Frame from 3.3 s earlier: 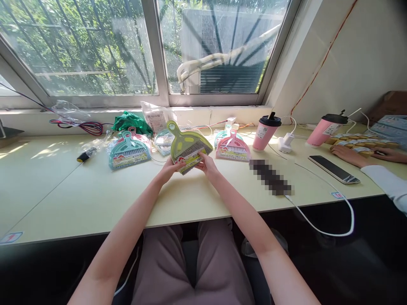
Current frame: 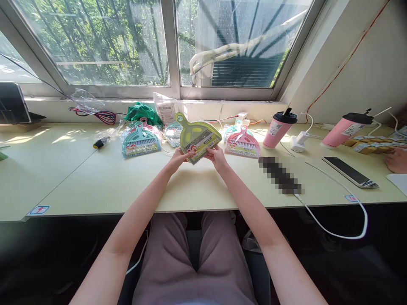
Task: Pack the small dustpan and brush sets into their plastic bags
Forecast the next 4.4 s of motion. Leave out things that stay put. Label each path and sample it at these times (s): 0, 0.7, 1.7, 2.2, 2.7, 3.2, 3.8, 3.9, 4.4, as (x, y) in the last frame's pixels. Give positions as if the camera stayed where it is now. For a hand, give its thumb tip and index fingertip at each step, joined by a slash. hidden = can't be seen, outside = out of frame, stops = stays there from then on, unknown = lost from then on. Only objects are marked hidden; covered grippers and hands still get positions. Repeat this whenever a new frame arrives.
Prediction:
lime green dustpan and brush set in clear bag: (199, 140) (198, 139) (182, 138) (191, 145) (193, 143) (193, 148) (204, 135) (200, 135) (196, 138)
left hand: (197, 153)/(196, 149) (197, 153)/(194, 149) (176, 150)/(174, 145) (184, 157)/(183, 153) (188, 157)/(188, 151) (187, 160)/(188, 153) (195, 151)/(183, 134) (190, 145)/(186, 140) (183, 144)/(184, 147)
right hand: (204, 147)/(207, 144) (204, 148)/(207, 145) (209, 147)/(202, 146) (209, 144)/(206, 145) (211, 142)/(209, 144) (206, 149)/(204, 150) (217, 143)/(216, 141) (214, 143)/(213, 141) (210, 145)/(206, 143)

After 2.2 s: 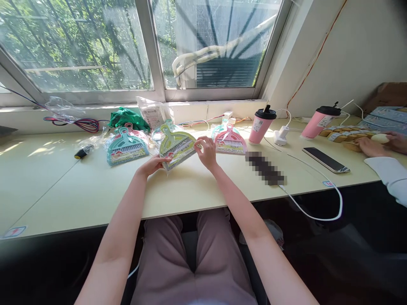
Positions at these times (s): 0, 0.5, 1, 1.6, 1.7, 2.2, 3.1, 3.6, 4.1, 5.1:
lime green dustpan and brush set in clear bag: (177, 147) (179, 146) (180, 150) (190, 137) (186, 137) (182, 141) (184, 140) (186, 143) (225, 141) (228, 151)
teal dustpan: (127, 147) (127, 147) (127, 147) (127, 147) (127, 147) (127, 147) (127, 147) (127, 147) (127, 147) (122, 136)
small teal brush: (127, 148) (127, 148) (127, 148) (127, 148) (127, 148) (127, 148) (127, 148) (127, 148) (127, 148) (124, 136)
yellow printed paper label: (128, 155) (128, 155) (128, 155) (128, 155) (128, 155) (128, 155) (128, 155) (128, 155) (128, 155) (130, 143)
clear plastic bag: (127, 147) (127, 147) (127, 147) (127, 147) (127, 147) (127, 147) (127, 147) (127, 147) (127, 147) (121, 135)
left hand: (172, 160)/(171, 157) (175, 160)/(176, 154) (175, 163)/(176, 156) (182, 153)/(169, 137) (177, 148)/(173, 143) (170, 148)/(171, 150) (176, 147)/(173, 150) (173, 146)/(173, 153) (148, 152)/(144, 145) unknown
right hand: (195, 145)/(193, 147) (198, 143)/(195, 145) (193, 150)/(192, 151) (204, 144)/(202, 142) (201, 144)/(200, 142) (197, 146)/(193, 145) (200, 142)/(196, 145) (202, 140)/(198, 141) (244, 142)/(243, 139) (190, 158)/(189, 151)

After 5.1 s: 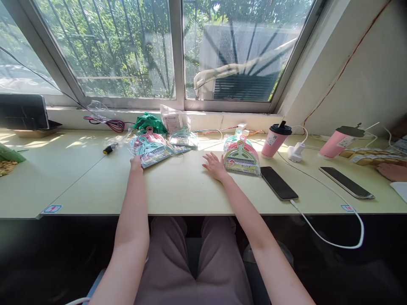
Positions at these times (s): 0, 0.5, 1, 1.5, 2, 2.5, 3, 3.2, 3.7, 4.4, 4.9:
teal dustpan: (146, 137) (146, 131) (198, 153) (189, 151) (185, 146) (188, 147) (197, 153) (195, 154) (188, 165) (189, 166) (192, 163)
small teal brush: (147, 137) (147, 131) (197, 154) (189, 152) (185, 147) (189, 147) (197, 153) (195, 154) (190, 165) (190, 166) (194, 163)
yellow printed paper label: (153, 143) (156, 138) (193, 164) (190, 158) (188, 153) (191, 154) (202, 160) (200, 160) (198, 169) (199, 168) (202, 166)
clear plastic bag: (145, 136) (144, 131) (197, 152) (187, 149) (184, 144) (187, 145) (195, 152) (193, 152) (184, 166) stops
right hand: (203, 163)/(202, 157) (202, 160)/(198, 150) (200, 164)/(199, 165) (199, 163)/(197, 168) (205, 159)/(201, 158) (195, 157)/(195, 160) (201, 158)/(205, 158) (199, 159)/(202, 159) (197, 167)/(200, 166) (198, 168)/(201, 167) (201, 164)/(203, 163)

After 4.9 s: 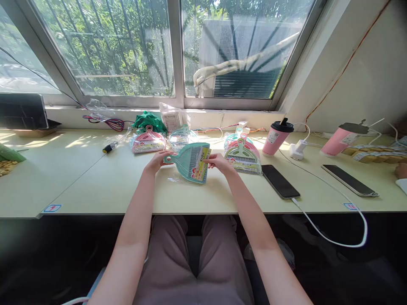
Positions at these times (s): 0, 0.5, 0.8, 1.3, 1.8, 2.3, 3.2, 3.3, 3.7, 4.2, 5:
teal dustpan: (192, 162) (193, 155) (194, 156) (213, 138) (181, 147) (177, 148) (195, 157) (197, 159) (195, 163) (176, 146) (178, 162)
small teal brush: (193, 162) (194, 155) (196, 156) (213, 139) (181, 149) (177, 150) (194, 160) (197, 162) (198, 163) (227, 158) (221, 164)
yellow printed paper label: (202, 164) (200, 161) (199, 161) (218, 144) (201, 165) (201, 165) (198, 172) stops
clear plastic bag: (182, 164) (178, 156) (171, 157) (129, 147) (131, 150) stops
left hand: (175, 153)/(175, 153) (175, 152)/(175, 148) (179, 156)/(178, 154) (140, 150)/(124, 150) (172, 143)/(171, 142) (165, 145)/(165, 142) (189, 149)/(191, 147) (192, 151)/(196, 149) (192, 151)/(196, 153) (164, 141)/(167, 145) (167, 156)/(166, 157)
right hand: (201, 162)/(203, 161) (202, 159)/(204, 157) (201, 159)/(205, 158) (216, 146)/(223, 150) (202, 164)/(205, 161) (206, 165)/(210, 159) (203, 154)/(200, 152) (203, 154)/(200, 154) (207, 150)/(208, 161) (234, 142)/(229, 153) (228, 155)/(228, 155)

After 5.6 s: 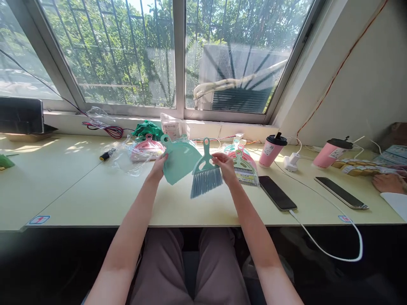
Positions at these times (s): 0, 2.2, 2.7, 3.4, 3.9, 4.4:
teal dustpan: (179, 160) (167, 156) (171, 156) (189, 159) (193, 161) (193, 160)
small teal brush: (207, 174) (169, 157) (173, 158) (188, 162) (193, 161) (194, 160)
yellow printed paper label: hidden (185, 197) (197, 190) (201, 167) stops
left hand: (171, 151)/(172, 152) (166, 157)/(159, 154) (169, 159)/(164, 154) (187, 162)/(184, 156) (194, 168)/(190, 158) (193, 170)/(190, 159)
right hand: (211, 157)/(210, 156) (192, 189)/(187, 184) (194, 188)/(193, 185) (201, 163)/(204, 164) (200, 166)/(203, 169) (202, 166)/(208, 167)

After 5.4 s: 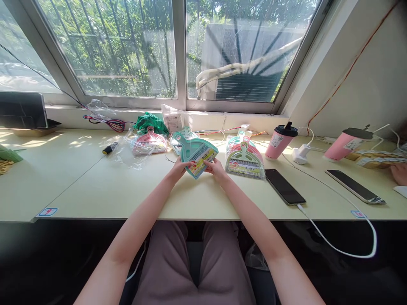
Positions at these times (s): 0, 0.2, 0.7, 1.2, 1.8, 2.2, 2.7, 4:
clear plastic bag: (132, 152) (132, 152) (132, 152) (140, 167) (157, 176) (151, 175) (153, 174) (160, 170)
left hand: (196, 163)/(193, 150) (196, 163)/(194, 152) (168, 152)/(164, 145) (165, 157)/(160, 153) (159, 154)/(155, 153) (159, 165)/(155, 161) (163, 165)/(157, 165) (168, 155)/(174, 154)

